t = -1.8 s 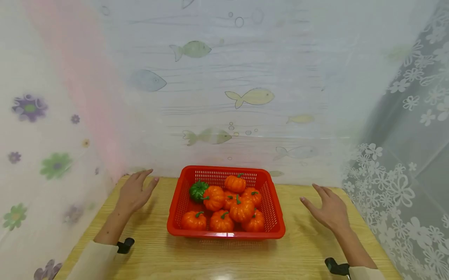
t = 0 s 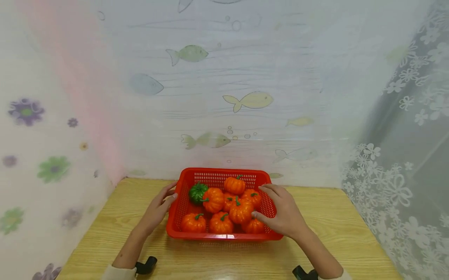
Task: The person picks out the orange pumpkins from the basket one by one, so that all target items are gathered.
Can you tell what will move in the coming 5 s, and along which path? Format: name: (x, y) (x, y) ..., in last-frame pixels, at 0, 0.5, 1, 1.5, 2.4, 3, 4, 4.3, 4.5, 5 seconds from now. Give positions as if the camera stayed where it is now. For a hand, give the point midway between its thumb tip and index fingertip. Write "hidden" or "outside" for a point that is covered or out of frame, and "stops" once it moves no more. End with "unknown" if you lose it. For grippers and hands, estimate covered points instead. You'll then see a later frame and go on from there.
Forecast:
orange pumpkin: (241, 212) (241, 212) (241, 211) (245, 208) (267, 191) (280, 186) (288, 189) (287, 191) stops
right hand: (253, 201) (238, 210) (235, 211) (242, 208) (264, 192) (278, 186) (286, 189) (286, 191) stops

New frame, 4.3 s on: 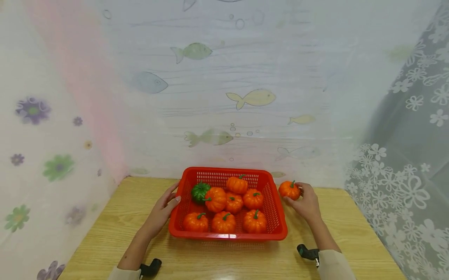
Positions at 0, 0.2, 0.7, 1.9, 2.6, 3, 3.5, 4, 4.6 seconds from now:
orange pumpkin: (237, 185) (237, 185) (237, 185) (237, 185) (237, 185) (236, 185) (237, 190) (241, 186) (254, 180)
right hand: (288, 191) (288, 193) (289, 193) (260, 172) (238, 177) (233, 181) (231, 188) (237, 184) (249, 179)

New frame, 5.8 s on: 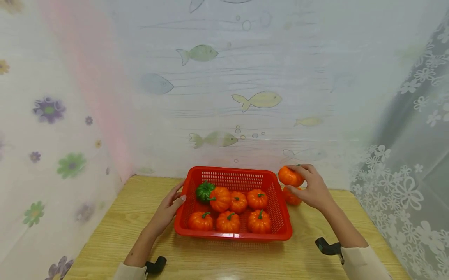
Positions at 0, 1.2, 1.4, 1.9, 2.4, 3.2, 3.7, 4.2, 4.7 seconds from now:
orange pumpkin: (290, 176) (313, 189) (314, 192) (315, 196) (314, 198) (318, 200) stops
right hand: (285, 178) (308, 190) (309, 192) (311, 196) (310, 197) (301, 183) (281, 177) (253, 177) (234, 184)

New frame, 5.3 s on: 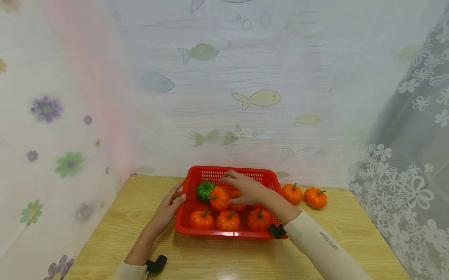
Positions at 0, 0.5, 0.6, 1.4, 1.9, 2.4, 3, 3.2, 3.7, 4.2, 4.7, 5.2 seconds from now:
orange pumpkin: (220, 198) (221, 200) (221, 200) (224, 195) (232, 189) (244, 183) (257, 175) (265, 174) (282, 174) (300, 175) (317, 177) (331, 179)
right hand: (221, 192) (216, 199) (216, 199) (220, 194) (230, 188) (241, 183) (256, 175) (264, 174) (282, 174) (300, 176) (317, 178) (330, 178)

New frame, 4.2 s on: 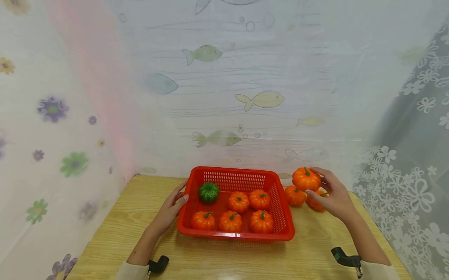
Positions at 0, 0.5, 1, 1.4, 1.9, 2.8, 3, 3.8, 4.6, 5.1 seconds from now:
orange pumpkin: (307, 180) (323, 181) (337, 183) (345, 188) (345, 196) (343, 202) stops
right hand: (305, 180) (322, 182) (336, 182) (344, 187) (346, 195) (345, 202) (346, 200) (326, 186) (291, 191) (272, 203)

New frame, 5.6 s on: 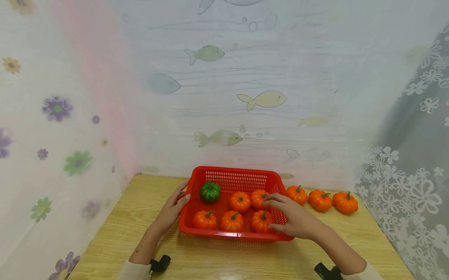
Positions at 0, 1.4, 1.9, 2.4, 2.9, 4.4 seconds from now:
orange pumpkin: (263, 222) (263, 222) (267, 214) (282, 206) (296, 203) (299, 216)
right hand: (262, 216) (257, 223) (263, 215) (275, 206) (290, 203) (291, 215)

